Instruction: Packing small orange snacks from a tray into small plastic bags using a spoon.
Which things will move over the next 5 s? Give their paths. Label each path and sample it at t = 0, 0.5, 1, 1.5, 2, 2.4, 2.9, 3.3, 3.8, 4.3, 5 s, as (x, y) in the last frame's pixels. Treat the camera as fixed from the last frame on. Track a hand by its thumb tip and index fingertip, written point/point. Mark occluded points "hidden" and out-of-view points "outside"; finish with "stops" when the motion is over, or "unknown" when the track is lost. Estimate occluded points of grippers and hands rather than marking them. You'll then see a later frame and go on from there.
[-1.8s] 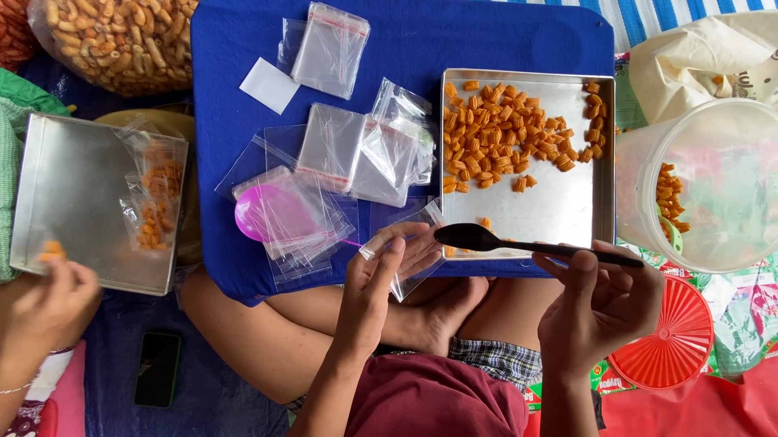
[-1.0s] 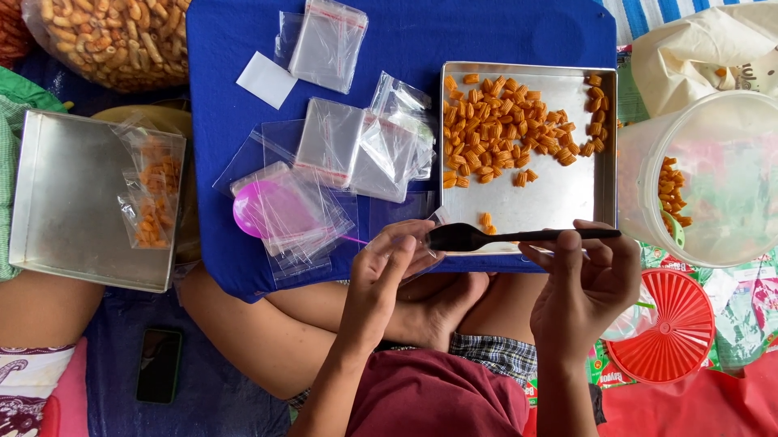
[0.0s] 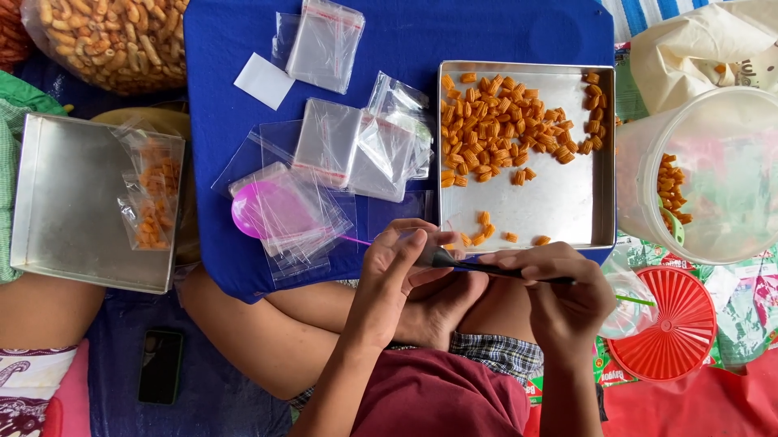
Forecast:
black plastic spoon: (489, 268) (621, 191) (547, 178) (533, 187) (599, 202) (559, 208) (573, 219) (605, 207) (542, 219) (642, 230) (535, 230)
small clear plastic bag: (425, 246) (404, 227) (404, 224) (412, 220) (453, 215) (457, 220) (460, 216) (436, 203) (441, 212) (433, 213) (434, 210)
left hand: (419, 233)/(430, 228) (396, 226)/(407, 216) (398, 216)/(409, 213) (408, 212)/(417, 209) (450, 201)/(458, 193) (464, 210)/(473, 199) (455, 209)/(469, 196) (411, 202)/(438, 184) (419, 198)/(432, 195) (420, 206)/(435, 205) (418, 194)/(430, 187)
right hand: (526, 268)/(529, 275) (667, 210)/(672, 223) (574, 177)/(580, 183) (576, 186)/(580, 191) (668, 209)/(675, 218) (620, 210)/(631, 209) (629, 230)/(650, 231) (649, 225)/(654, 231) (576, 219)/(584, 221) (682, 244)/(702, 253) (572, 221)/(579, 228)

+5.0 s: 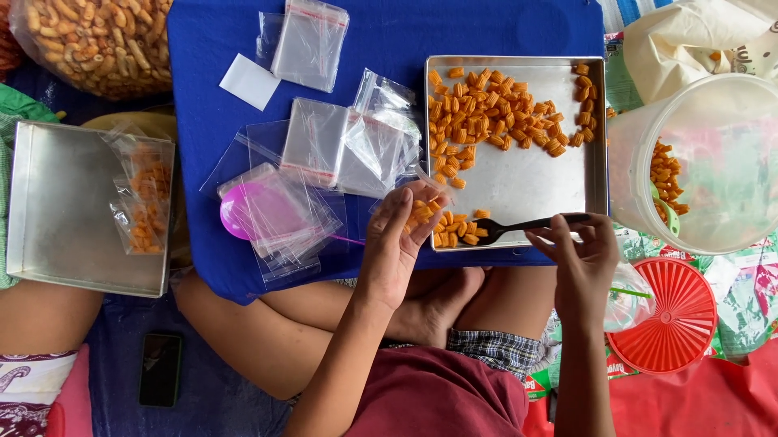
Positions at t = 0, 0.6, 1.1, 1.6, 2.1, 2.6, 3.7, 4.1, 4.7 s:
black plastic spoon: (525, 226) (512, 222) (576, 206) (583, 209) (566, 210) (562, 210) (547, 224) (555, 220) (598, 229)
small clear plastic bag: (422, 209) (427, 210) (441, 210) (450, 215) (451, 223) (454, 221) stops
left hand: (405, 193)/(417, 186) (411, 195)/(423, 186) (436, 217)/(437, 192) (452, 228)/(455, 200) (456, 230)/(459, 210) (464, 231)/(465, 207) (463, 233)/(467, 204) (456, 229)/(462, 205) (460, 237)/(459, 203)
right hand: (561, 216)/(569, 223) (545, 215)/(548, 220) (634, 207)/(635, 210) (648, 210)/(650, 213) (629, 209)/(633, 210) (622, 211)/(630, 212) (597, 238)/(619, 238) (608, 232)/(630, 232) (662, 242)/(689, 249)

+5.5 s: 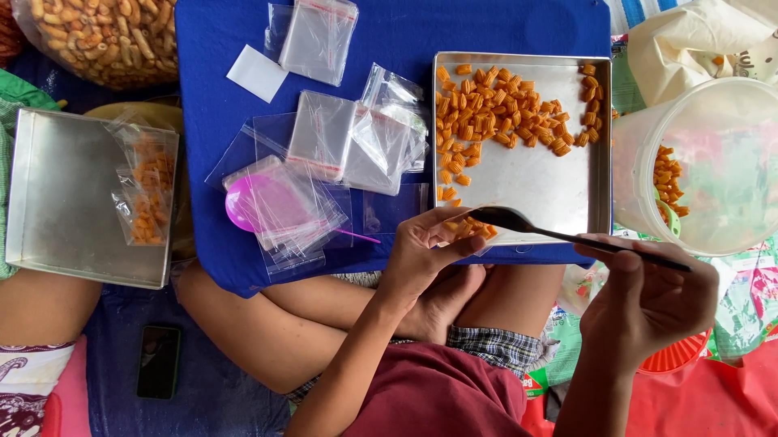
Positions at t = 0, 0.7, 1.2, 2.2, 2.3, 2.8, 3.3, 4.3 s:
black plastic spoon: (569, 238) (558, 245) (570, 243) (686, 220) (683, 218) (660, 219) (662, 217) (617, 211)
small clear plastic bag: (467, 227) (465, 229) (462, 232) (358, 234) (258, 229) (118, 246) (143, 250) (143, 250)
small clear plastic bag: hidden hidden hidden hidden hidden hidden (284, 203) (275, 185)
left hand: (479, 250)/(475, 208) (485, 255)/(483, 206) (485, 256)/(472, 219) (374, 254)/(346, 204) (276, 241)/(254, 213) (126, 252)/(110, 242) (140, 227)/(87, 214) (253, 188)/(244, 174)
right hand: (630, 248)/(659, 253) (609, 253)/(637, 257) (627, 252)/(652, 257) (755, 259)/(768, 241) (747, 254)/(763, 236) (730, 253)/(743, 238) (733, 247)/(747, 235) (682, 225)/(693, 223)

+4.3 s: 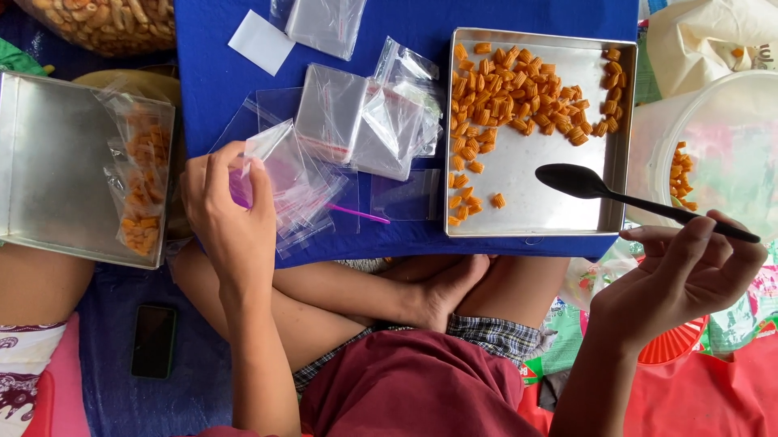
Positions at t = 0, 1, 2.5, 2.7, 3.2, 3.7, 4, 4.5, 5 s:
black plastic spoon: (638, 204) (637, 208) (548, 246) (544, 243) (543, 241) (540, 245) (546, 243) stops
small clear plastic bag: (277, 164) (317, 217) (413, 231) (418, 231) (424, 235) (429, 236) (431, 232) stops
left hand: (255, 166)/(246, 150) (300, 251)/(291, 245) (415, 250)/(409, 231) (422, 250)/(424, 224) (427, 256)/(428, 213) (431, 257)/(433, 211) (432, 253)/(435, 209) (432, 244)/(439, 213) (431, 242)/(438, 212)
right hand: (708, 221)/(718, 220) (705, 223)/(708, 224) (620, 255)/(642, 250) (609, 253)/(635, 251) (606, 251)/(631, 249) (602, 268)/(627, 258) (610, 256)/(632, 251) (609, 252)/(629, 250) (615, 248)/(629, 247)

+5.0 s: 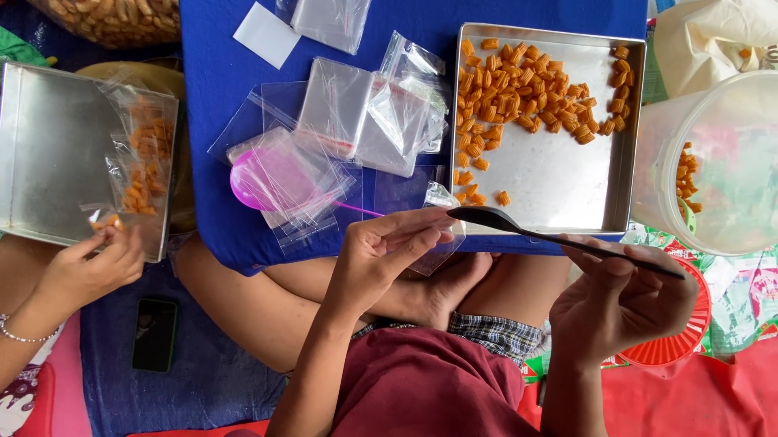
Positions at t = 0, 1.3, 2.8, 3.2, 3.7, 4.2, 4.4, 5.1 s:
black plastic spoon: (559, 242) (594, 243) (560, 239) (555, 239) (550, 237) (544, 230) (544, 228) (530, 230)
small clear plastic bag: (435, 227) (419, 203) (416, 211) (419, 207) (412, 210) (419, 209) (419, 208) (426, 210)
left hand: (437, 242)/(444, 211) (427, 231)/(438, 200) (428, 230)/(411, 201) (432, 236)/(373, 161) (427, 229)/(426, 210) (427, 227)/(446, 208) (429, 227)/(448, 206) (437, 229)/(454, 207)
right hand: (625, 252)/(639, 251) (674, 254)/(679, 243) (627, 248)/(627, 236) (620, 246)/(621, 234) (617, 241)/(617, 230) (602, 236)/(605, 230) (606, 234)/(607, 228) (585, 232)/(588, 220)

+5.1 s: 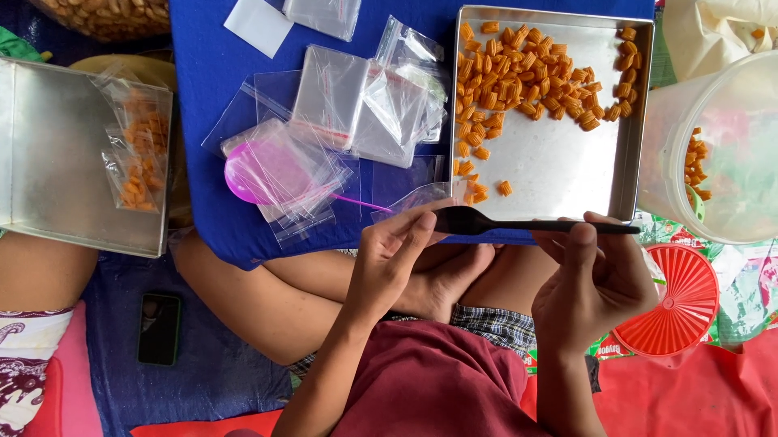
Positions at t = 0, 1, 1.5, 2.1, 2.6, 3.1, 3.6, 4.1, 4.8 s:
black plastic spoon: (529, 225) (509, 242) (506, 243) (591, 162) (536, 193) (524, 204) (536, 199) (556, 191) (585, 201)
small clear plastic bag: (422, 206) (455, 228) (433, 217) (421, 199) (419, 198) (423, 200) (432, 199) (432, 202) (440, 199)
left hand: (433, 225)/(451, 203) (447, 220)/(455, 203) (417, 197)/(434, 205) (390, 192)/(419, 189) (391, 186)/(413, 190) (394, 186)/(418, 190) (406, 184)/(432, 187) (421, 191)/(447, 185) (410, 191)/(446, 188)
right hand: (586, 226)/(589, 213) (541, 240)/(542, 244) (542, 247)/(540, 249) (634, 181)/(635, 185) (569, 186)/(576, 185) (561, 196)/(563, 194) (580, 197)/(581, 200) (619, 192)/(619, 188) (652, 216)/(672, 210)

